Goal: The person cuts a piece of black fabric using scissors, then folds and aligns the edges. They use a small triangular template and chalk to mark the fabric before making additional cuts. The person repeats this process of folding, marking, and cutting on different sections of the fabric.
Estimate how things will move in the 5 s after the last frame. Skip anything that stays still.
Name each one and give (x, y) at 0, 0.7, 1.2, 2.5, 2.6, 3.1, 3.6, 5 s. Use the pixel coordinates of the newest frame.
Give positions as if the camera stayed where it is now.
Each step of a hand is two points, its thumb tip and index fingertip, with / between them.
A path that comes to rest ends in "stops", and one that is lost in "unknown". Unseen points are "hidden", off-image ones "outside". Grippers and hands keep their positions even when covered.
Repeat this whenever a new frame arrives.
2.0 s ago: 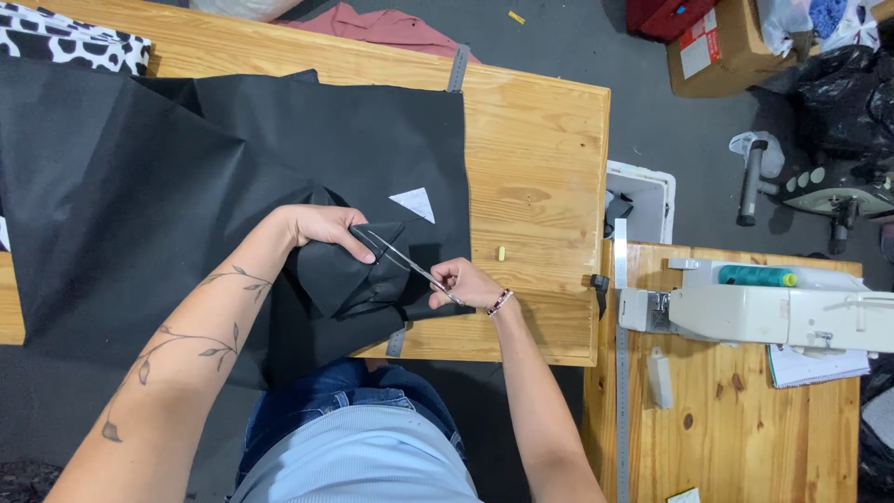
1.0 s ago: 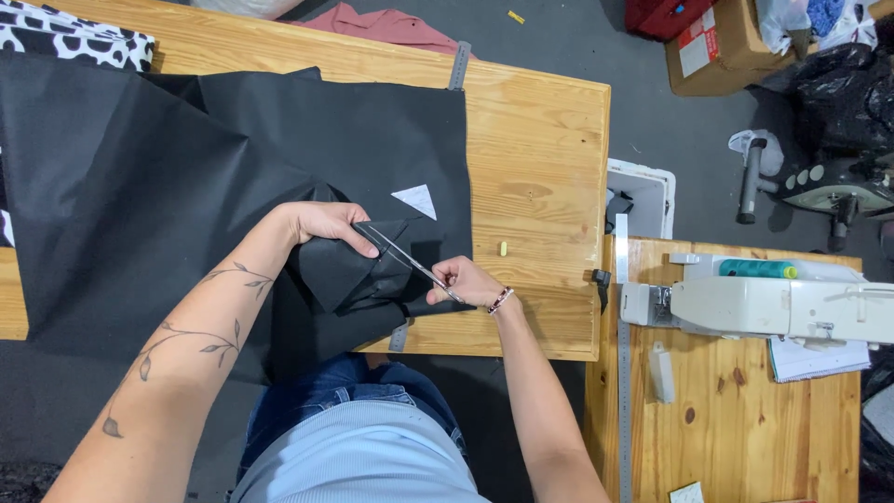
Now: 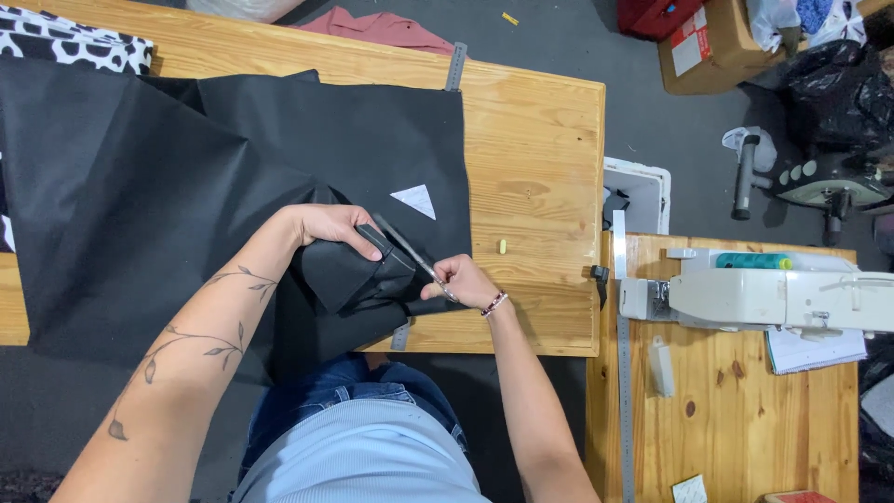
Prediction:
large black fabric: (226, 198) (234, 210) (223, 215) (246, 221) (262, 220) (300, 210) (256, 212) (120, 262)
metal scissors: (416, 258) (515, 264) stops
white triangular paper template: (416, 200) (416, 200) (410, 201) (525, 266) stops
small black fabric scrap: hidden hidden hidden (401, 244) (456, 238) hidden hidden hidden
left hand: (385, 263)/(385, 259) (373, 246)/(372, 238) (357, 248)/(352, 240) (411, 260)/(419, 235) (425, 281)/(435, 261) (419, 320)/(428, 295) (414, 300)/(416, 264) (349, 267)/(295, 206)
right hand: (418, 297)/(444, 288) (501, 298)/(515, 294) (406, 223)/(424, 197) (401, 250)/(407, 237) (450, 233)/(446, 237) (596, 214)/(613, 220) (442, 185)/(463, 176) (363, 350)/(348, 230)

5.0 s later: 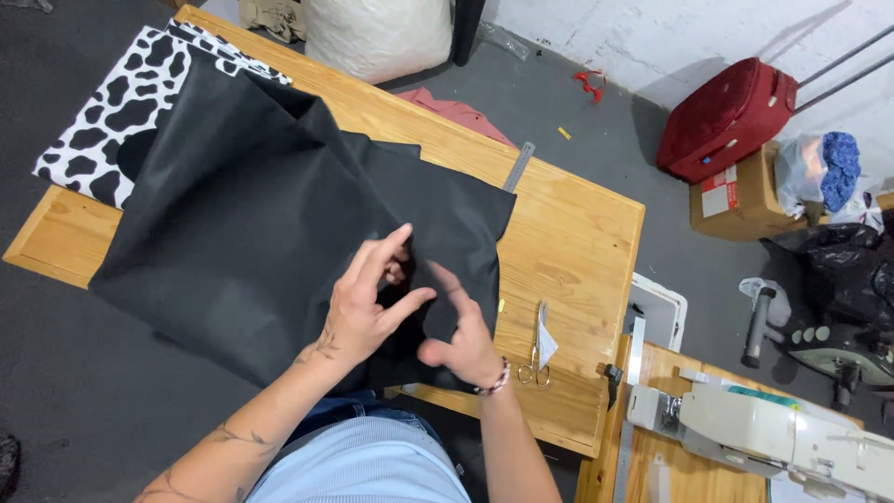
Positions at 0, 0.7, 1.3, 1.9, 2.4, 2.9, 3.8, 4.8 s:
large black fabric: (286, 231) (319, 235) (322, 243) (334, 228) (329, 224) (327, 228) (288, 188) (322, 270)
left hand: (427, 289)/(406, 228) (486, 299)/(479, 313) (410, 258)/(406, 254) (492, 328)/(474, 323) (425, 250)/(428, 252) (447, 282)/(466, 269) (385, 286)/(392, 285) (392, 324)/(390, 321)
right hand: (425, 361)/(430, 260) (496, 305)/(478, 311) (566, 320)/(541, 333) (516, 317)/(506, 325) (560, 306)/(542, 329) (471, 289)/(461, 266) (375, 290)/(393, 271) (458, 294)/(456, 282)

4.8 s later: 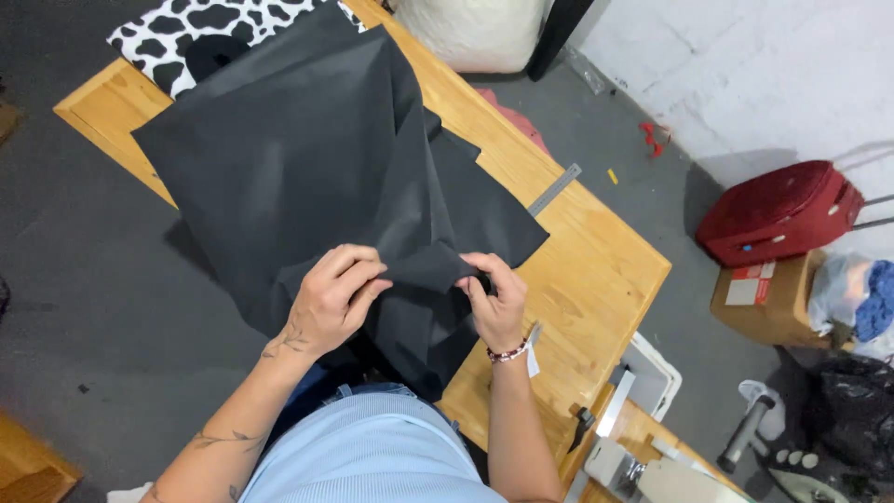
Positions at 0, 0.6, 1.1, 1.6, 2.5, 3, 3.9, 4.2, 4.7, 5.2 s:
large black fabric: (335, 196) (344, 211) (337, 206) (335, 208) (330, 207) (329, 213) (328, 209) (330, 213) (336, 214) (340, 213)
left hand: (385, 276)/(384, 273) (423, 319)/(438, 304) (435, 342)/(410, 304) (376, 319)/(385, 319) (391, 333)/(401, 338) (395, 319)/(412, 328) (388, 309)/(408, 327) (391, 313)/(418, 332) (400, 311)/(425, 336) (416, 314)/(431, 333)
right hand: (459, 272)/(461, 261) (458, 310)/(450, 294) (465, 333)/(457, 314) (465, 289)/(447, 298) (466, 308)/(454, 305) (431, 372)/(422, 380) (416, 375)/(430, 371) (418, 390)/(434, 380) (426, 394)/(441, 386) (428, 392)/(446, 384)

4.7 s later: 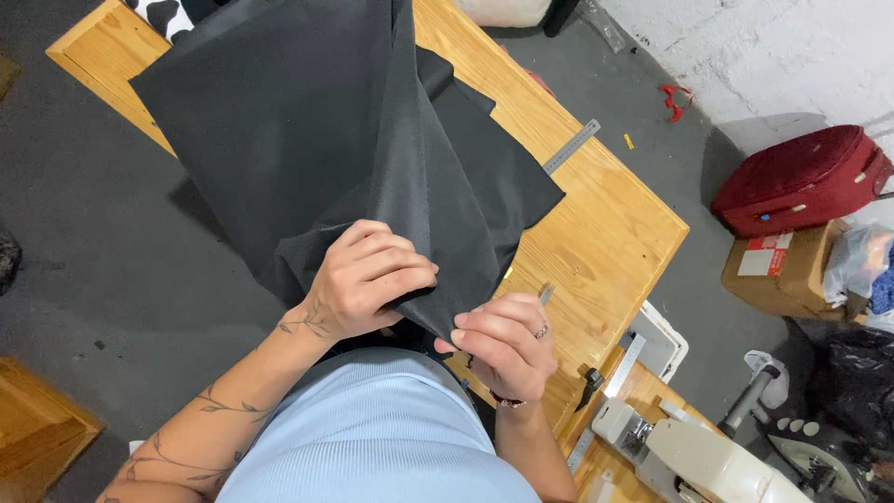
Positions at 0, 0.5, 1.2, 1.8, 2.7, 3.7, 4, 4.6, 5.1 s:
large black fabric: (341, 147) (346, 146) (346, 145) (344, 147) (405, 157) (369, 142) (362, 139) stops
left hand: (410, 254)/(436, 282) (427, 257)/(442, 279) (429, 265)/(439, 279) (431, 263)/(445, 275) (424, 251)/(422, 247) (431, 246)/(434, 236) (427, 246)/(432, 237) (439, 248)/(440, 236) (443, 248)/(452, 236)
right hand: (436, 341)/(452, 334) (438, 339)/(457, 332) (438, 344)/(451, 336) (442, 335)/(457, 330) (569, 274)/(574, 281) (456, 259)/(449, 251) (464, 245)/(459, 243) (460, 251)/(455, 250) (461, 255)/(456, 250)

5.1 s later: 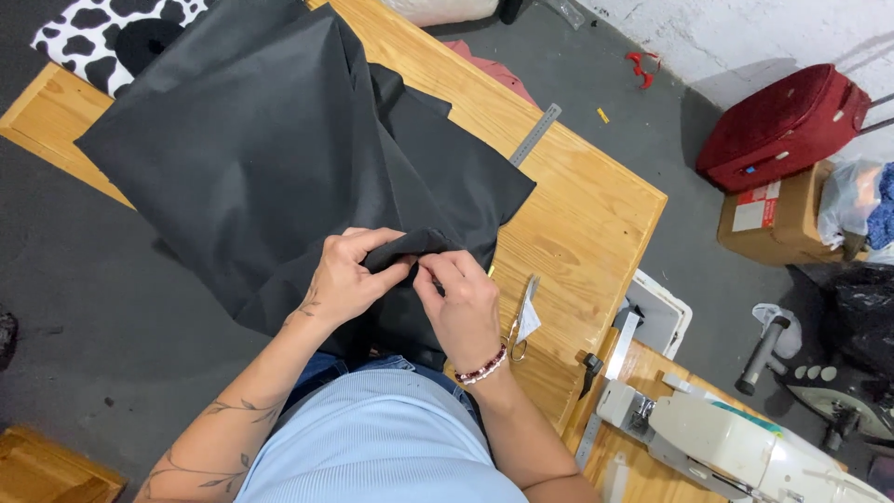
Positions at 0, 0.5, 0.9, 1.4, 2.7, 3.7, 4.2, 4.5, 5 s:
large black fabric: (300, 175) (302, 173) (300, 174) (305, 172) (334, 171) (325, 159) stops
left hand: (407, 263)/(413, 250) (416, 266)/(421, 255) (403, 259)/(412, 266) (406, 252)/(416, 261) (511, 248)/(506, 245) (459, 230)/(460, 225) (455, 238)/(459, 230) (467, 261)/(469, 260) (426, 276)/(462, 264)
right hand: (425, 268)/(419, 263) (418, 265)/(432, 261) (421, 262)/(459, 271) (426, 266)/(444, 257) (483, 308)/(472, 311) (455, 279)/(444, 284) (451, 280)/(441, 287) (447, 278)/(440, 284) (444, 278)/(456, 291)

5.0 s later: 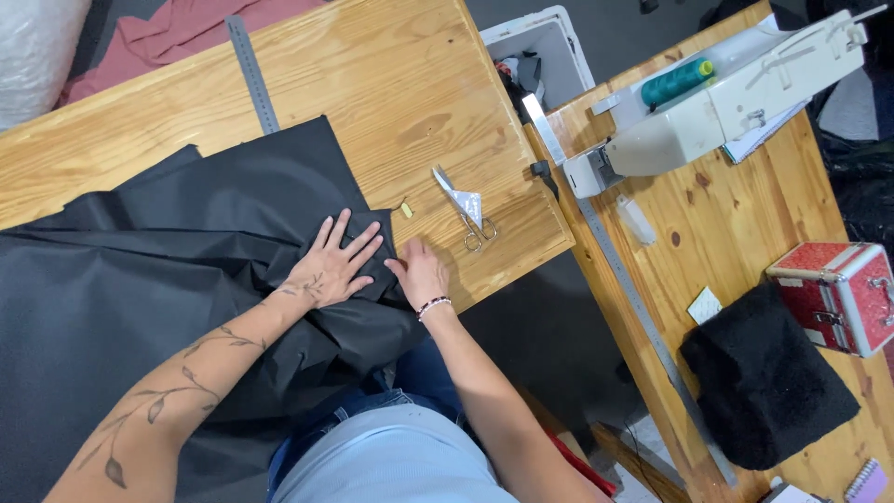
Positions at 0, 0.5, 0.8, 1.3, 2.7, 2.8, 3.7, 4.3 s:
white triangular paper template: (471, 205) (471, 205) (467, 204) (403, 218) (376, 219) stops
left hand: (374, 280)/(383, 239) (365, 294)/(382, 257) (364, 293)/(383, 256) (371, 282)/(373, 240) (361, 264)/(375, 229) stops
right hand: (386, 263)/(405, 256) (361, 270)/(380, 222) (453, 211)/(467, 203) (414, 229)/(413, 224) (381, 241)/(380, 228) (382, 241)/(380, 229) (382, 240)/(381, 229) (389, 244)/(386, 225)

